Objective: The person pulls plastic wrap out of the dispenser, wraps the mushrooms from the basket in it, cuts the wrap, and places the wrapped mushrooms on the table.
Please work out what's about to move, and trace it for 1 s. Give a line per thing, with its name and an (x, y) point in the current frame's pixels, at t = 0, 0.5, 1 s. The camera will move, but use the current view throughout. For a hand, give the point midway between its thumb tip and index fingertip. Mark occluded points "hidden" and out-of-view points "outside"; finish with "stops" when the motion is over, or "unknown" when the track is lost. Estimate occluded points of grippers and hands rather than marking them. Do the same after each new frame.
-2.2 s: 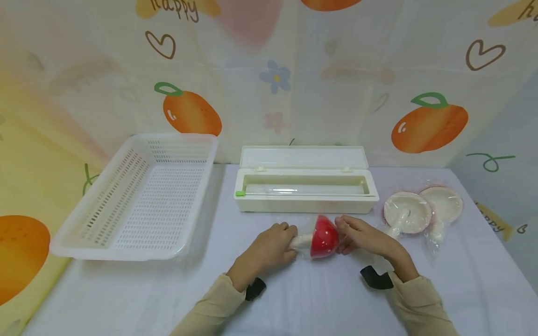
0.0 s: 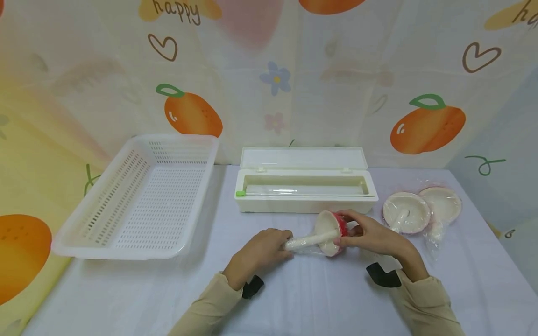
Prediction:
red-capped mushroom with white stem: (324, 235) (331, 234) (332, 249)
sheet of clear plastic wrap: (314, 242) (320, 241) (319, 254)
right hand: (329, 227) (336, 226) (338, 242)

